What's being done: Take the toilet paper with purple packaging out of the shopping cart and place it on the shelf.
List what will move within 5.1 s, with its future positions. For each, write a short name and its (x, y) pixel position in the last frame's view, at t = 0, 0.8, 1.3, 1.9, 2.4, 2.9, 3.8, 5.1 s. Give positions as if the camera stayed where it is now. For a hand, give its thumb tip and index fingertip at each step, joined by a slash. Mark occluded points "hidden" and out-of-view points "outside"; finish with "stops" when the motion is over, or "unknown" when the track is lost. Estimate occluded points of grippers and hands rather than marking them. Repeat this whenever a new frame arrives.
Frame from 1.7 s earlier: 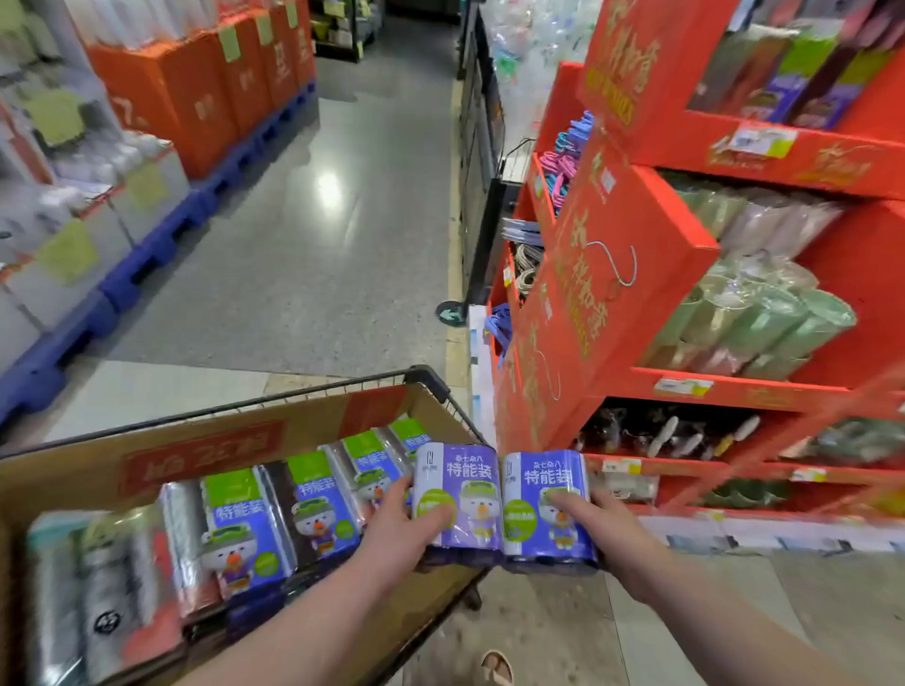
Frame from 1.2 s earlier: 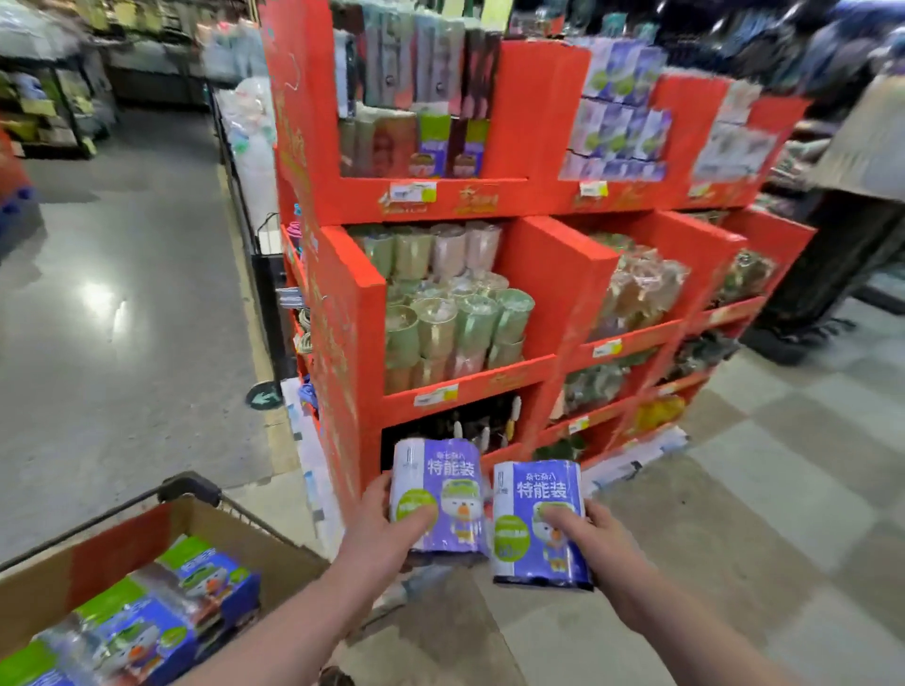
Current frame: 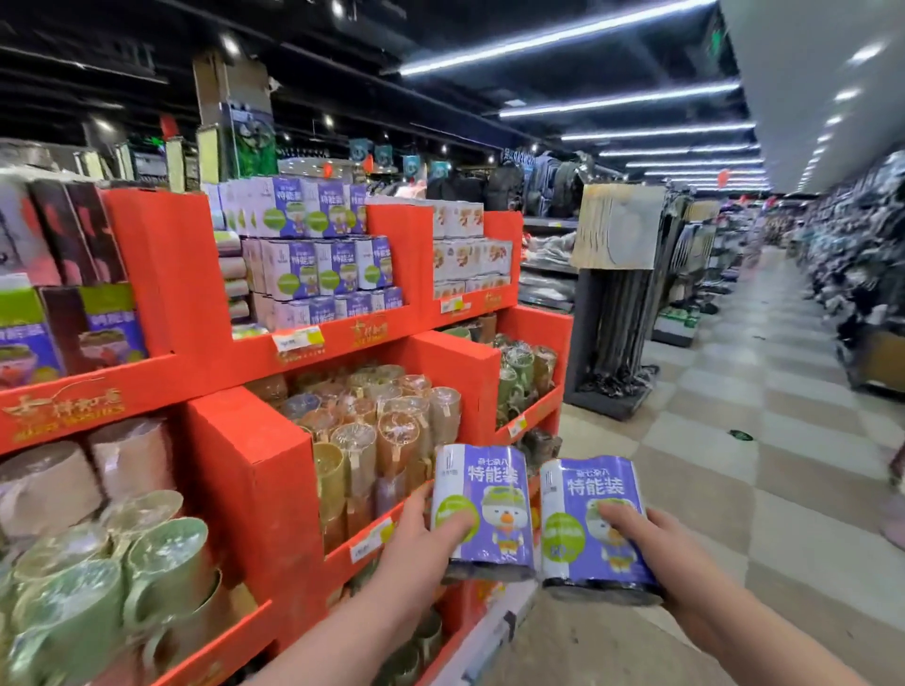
purple roll pack: (594, 528) (422, 335) (394, 281) (313, 267) (308, 271) (314, 257) (308, 272) (312, 267)
purple roll pack: (482, 511) (343, 369) (311, 343) (255, 349) (271, 330) (306, 317) (339, 283) (338, 282)
left hand: (471, 518)/(454, 486) (351, 351)/(330, 339) (351, 314)/(316, 312) (295, 322)/(258, 313) (306, 305)/(271, 297) (328, 296)/(303, 285) (316, 285)/(297, 273) (319, 288)/(297, 279)
right hand: (592, 511)/(587, 518) (424, 330)/(421, 335) (391, 277)/(387, 274) (318, 268)/(317, 263) (311, 282)/(313, 269) (336, 267)/(332, 277) (356, 280)/(360, 261) (359, 280)/(362, 262)

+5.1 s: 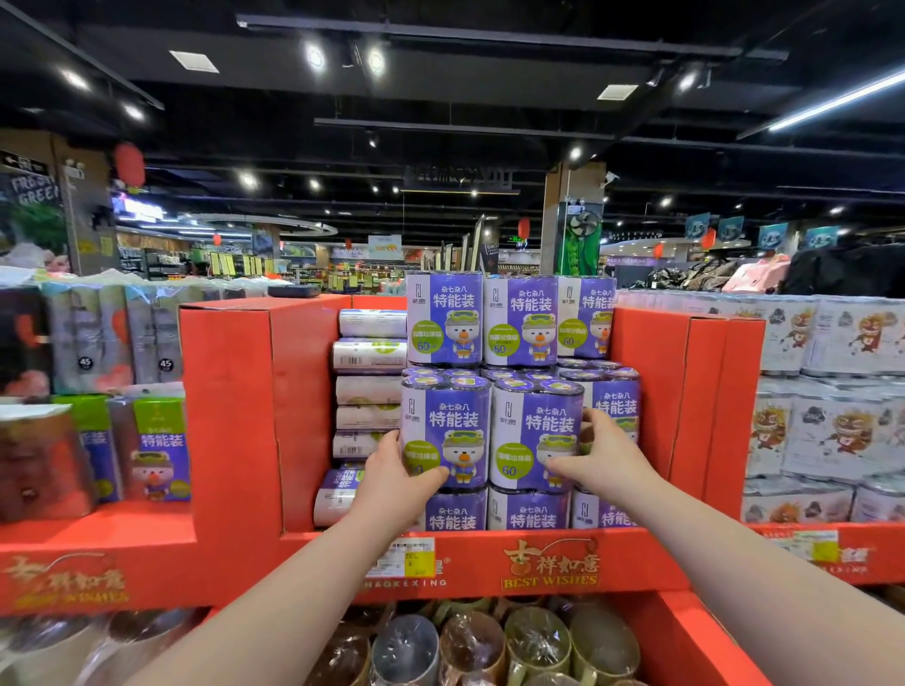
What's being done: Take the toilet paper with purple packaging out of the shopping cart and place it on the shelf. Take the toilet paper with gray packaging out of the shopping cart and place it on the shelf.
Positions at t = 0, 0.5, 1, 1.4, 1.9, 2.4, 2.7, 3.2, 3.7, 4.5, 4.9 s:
left hand: (450, 467)/(423, 441) (428, 574)/(410, 515) outside outside unknown
right hand: (540, 462)/(566, 420) (522, 557)/(527, 519) outside/(376, 670) outside unknown

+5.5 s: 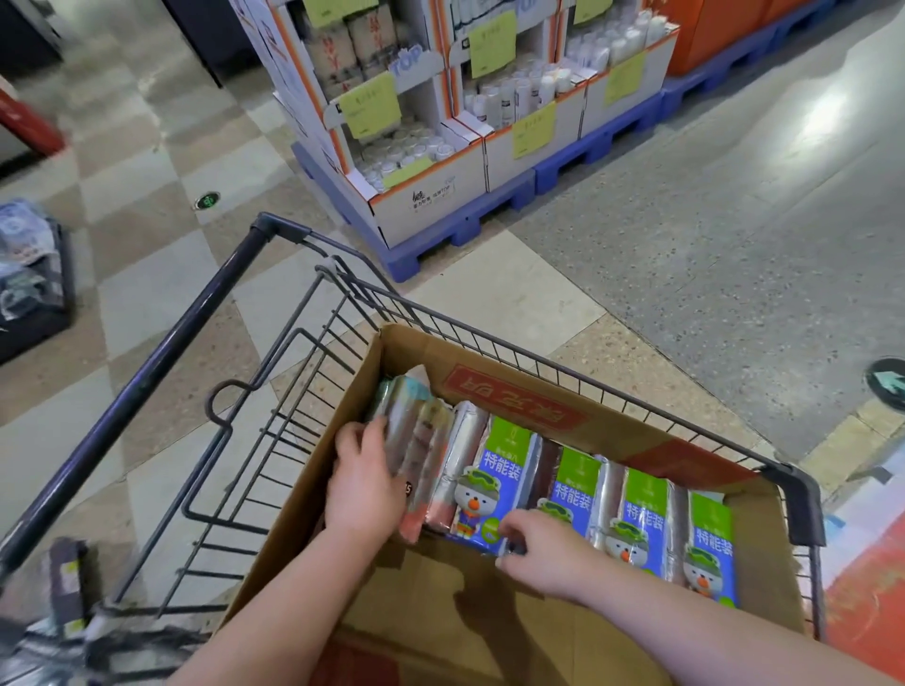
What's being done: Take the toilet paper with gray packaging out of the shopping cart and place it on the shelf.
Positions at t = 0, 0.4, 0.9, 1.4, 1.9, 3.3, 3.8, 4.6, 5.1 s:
gray roll pack: (407, 453) (482, 490) (554, 502) (553, 507) (566, 520) hidden hidden hidden hidden
gray roll pack: hidden (394, 443) (394, 443) (399, 452) (399, 465) outside hidden hidden hidden
left hand: (399, 464)/(380, 411) (455, 488)/(438, 448) (405, 456)/(357, 420) (396, 454)/(364, 434) (399, 462)/(381, 443) unknown
right hand: (495, 552)/(495, 526) (482, 514)/(491, 495) (566, 521)/(581, 503) (563, 517)/(580, 503) (572, 529)/(586, 515) unknown

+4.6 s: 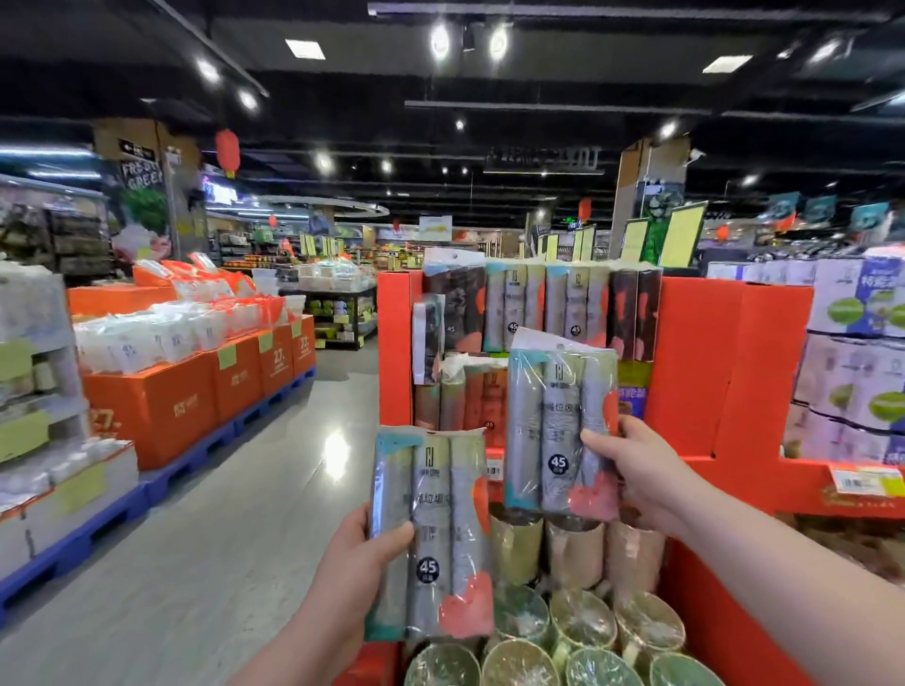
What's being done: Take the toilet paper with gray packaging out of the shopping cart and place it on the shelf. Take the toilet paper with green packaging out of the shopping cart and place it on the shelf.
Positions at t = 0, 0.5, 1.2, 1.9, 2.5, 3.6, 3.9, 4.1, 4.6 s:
gray roll pack: (561, 429) (516, 389) (497, 410) hidden hidden hidden hidden hidden hidden
gray roll pack: (430, 533) (408, 497) (443, 487) (527, 403) (504, 410) (525, 413) hidden hidden hidden
left hand: (412, 533)/(412, 508) (408, 510)/(391, 477) (432, 496)/(415, 474) (506, 407)/(497, 398) (488, 475)/(472, 445) (322, 680)/(267, 646) outside outside unknown
right hand: (575, 437)/(574, 427) (525, 395)/(532, 385) (506, 423)/(517, 418) (537, 413)/(534, 399) (512, 434)/(521, 416) (360, 623)/(337, 587) outside/(148, 663) outside outside

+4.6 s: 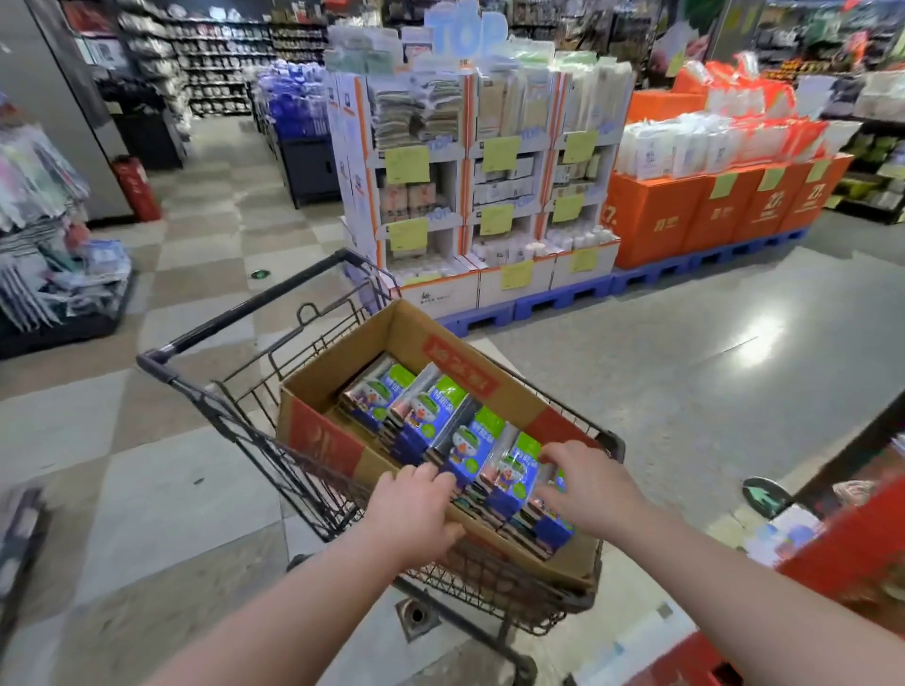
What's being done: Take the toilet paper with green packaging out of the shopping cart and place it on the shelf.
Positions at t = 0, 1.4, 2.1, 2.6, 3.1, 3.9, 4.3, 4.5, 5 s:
green and blue roll pack: (426, 407) (426, 407) (428, 412) (462, 424) (492, 467) (509, 453) (611, 553) (712, 684) outside
green and blue roll pack with dark rolls: hidden hidden hidden (426, 387) (426, 406) (456, 391) (540, 447) (614, 531) outside
left hand: (464, 520)/(450, 477) (420, 422)/(412, 400) (422, 406)/(406, 401) (452, 407)/(451, 413) (425, 406)/(409, 403) (463, 391)/(456, 380) (547, 443)/(552, 428) (626, 528)/(628, 510) outside
right hand: (533, 481)/(537, 455) (476, 419)/(481, 413) (472, 442)/(481, 440) (467, 422)/(472, 431) (496, 460)/(510, 461) (510, 452)/(521, 448) (610, 547)/(630, 545) outside/(732, 683) outside

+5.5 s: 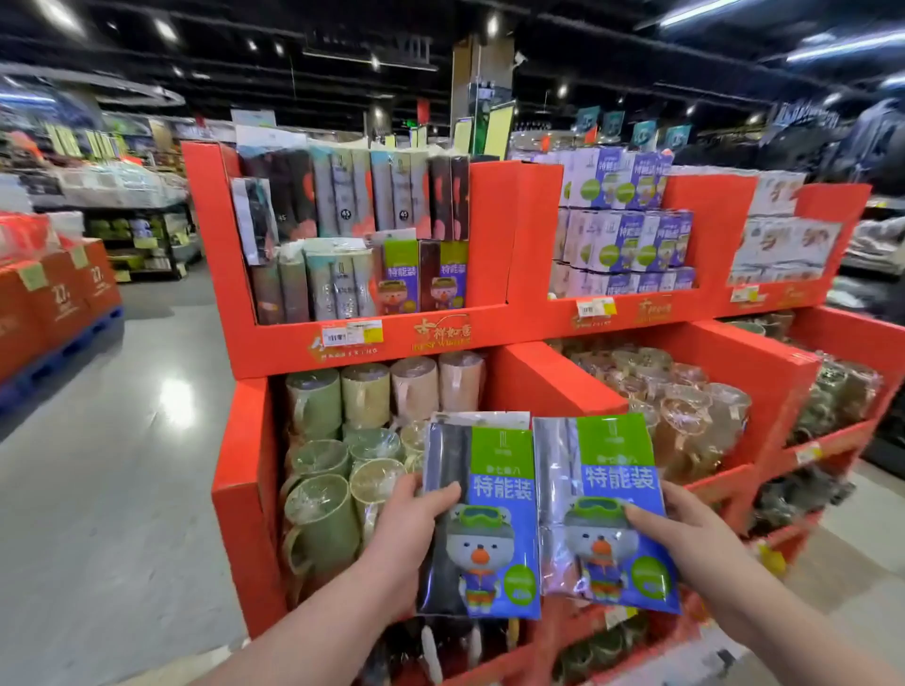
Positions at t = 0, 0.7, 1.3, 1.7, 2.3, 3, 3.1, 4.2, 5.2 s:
green and blue roll pack: (604, 512) (444, 268) (403, 289) (398, 290) hidden hidden hidden hidden hidden
green and blue roll pack with dark rolls: (481, 518) (353, 339) (351, 323) (360, 314) (416, 265) (410, 281) (410, 283) (426, 272) hidden
left hand: (460, 493)/(453, 480) (336, 330)/(332, 326) (324, 329)/(321, 319) (330, 314)/(325, 307) (396, 260)/(382, 260) (389, 340)/(375, 332) (389, 341)/(375, 333) (380, 453)/(352, 421) outside
right hand: (621, 507)/(617, 486) (455, 265)/(451, 263) (412, 294)/(413, 288) (404, 294)/(414, 290) (425, 273)/(418, 268) (419, 295)/(421, 289) (417, 296)/(423, 288) (402, 448)/(381, 437) outside

